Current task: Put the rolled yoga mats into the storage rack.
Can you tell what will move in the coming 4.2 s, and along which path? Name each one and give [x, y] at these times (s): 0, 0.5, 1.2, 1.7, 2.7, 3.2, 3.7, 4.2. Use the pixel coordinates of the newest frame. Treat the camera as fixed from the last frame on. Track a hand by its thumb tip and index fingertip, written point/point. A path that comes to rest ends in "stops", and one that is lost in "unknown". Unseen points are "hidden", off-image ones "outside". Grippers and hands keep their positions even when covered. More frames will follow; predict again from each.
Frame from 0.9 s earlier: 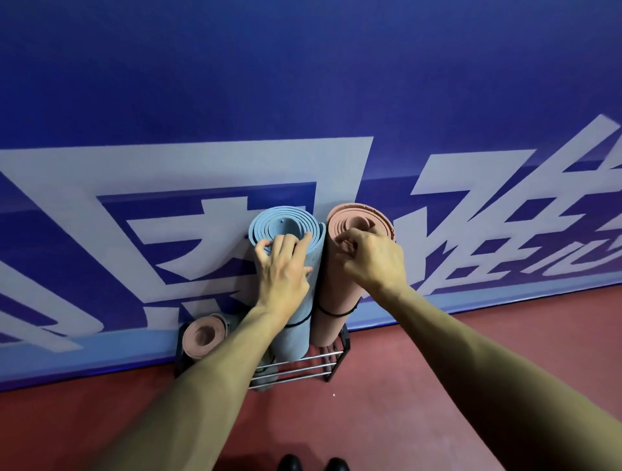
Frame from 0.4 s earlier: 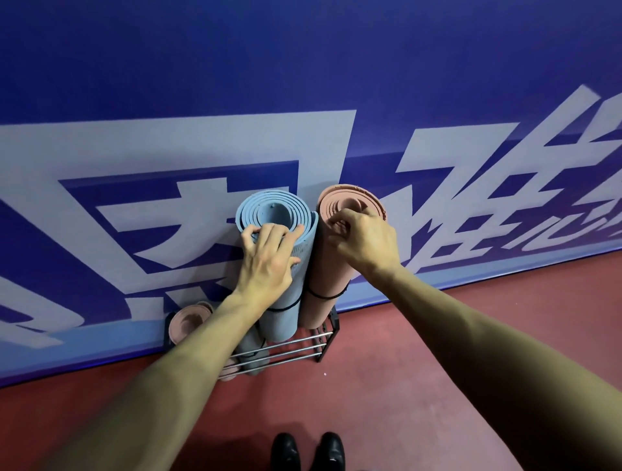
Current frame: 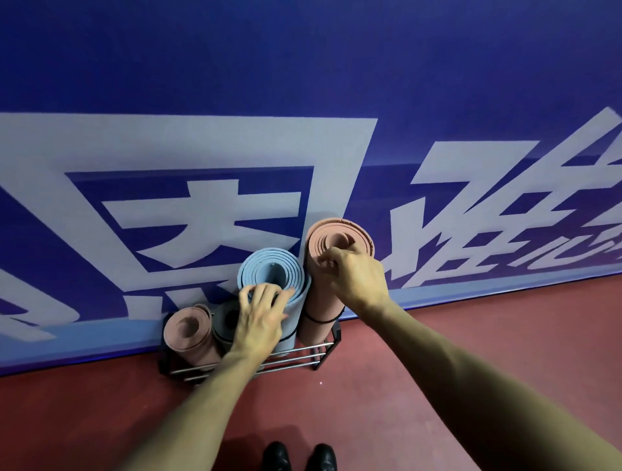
light blue rolled yoga mat: [274, 294] [275, 272] [276, 274] [270, 292] [279, 313] stops
pink rolled yoga mat: [330, 277] [323, 265] [327, 265] [323, 270] [317, 313] stops
left hand: [279, 320]/[287, 292] [282, 292]/[287, 267] [283, 293]/[286, 275] [268, 320]/[281, 302] [279, 338]/[289, 322] [296, 332]/[285, 309] [296, 334]/[282, 301] [298, 328]/[284, 300]
right hand: [322, 263]/[323, 256] [315, 263]/[313, 263] [313, 266]/[314, 259] [311, 267]/[313, 258] [317, 322]/[311, 313] [303, 327]/[312, 304] [304, 306]/[314, 293] [298, 311]/[306, 293]

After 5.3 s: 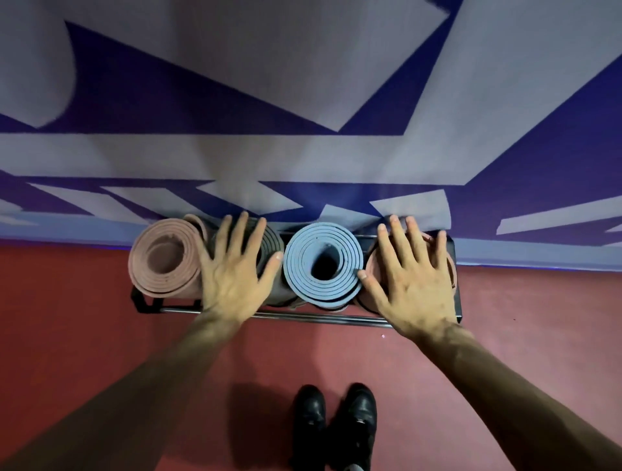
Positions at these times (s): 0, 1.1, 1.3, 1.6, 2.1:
left hand: [278, 255]/[260, 220] [263, 258]/[214, 226] [265, 256]/[217, 226] [290, 265]/[266, 224] [333, 272]/[309, 231]

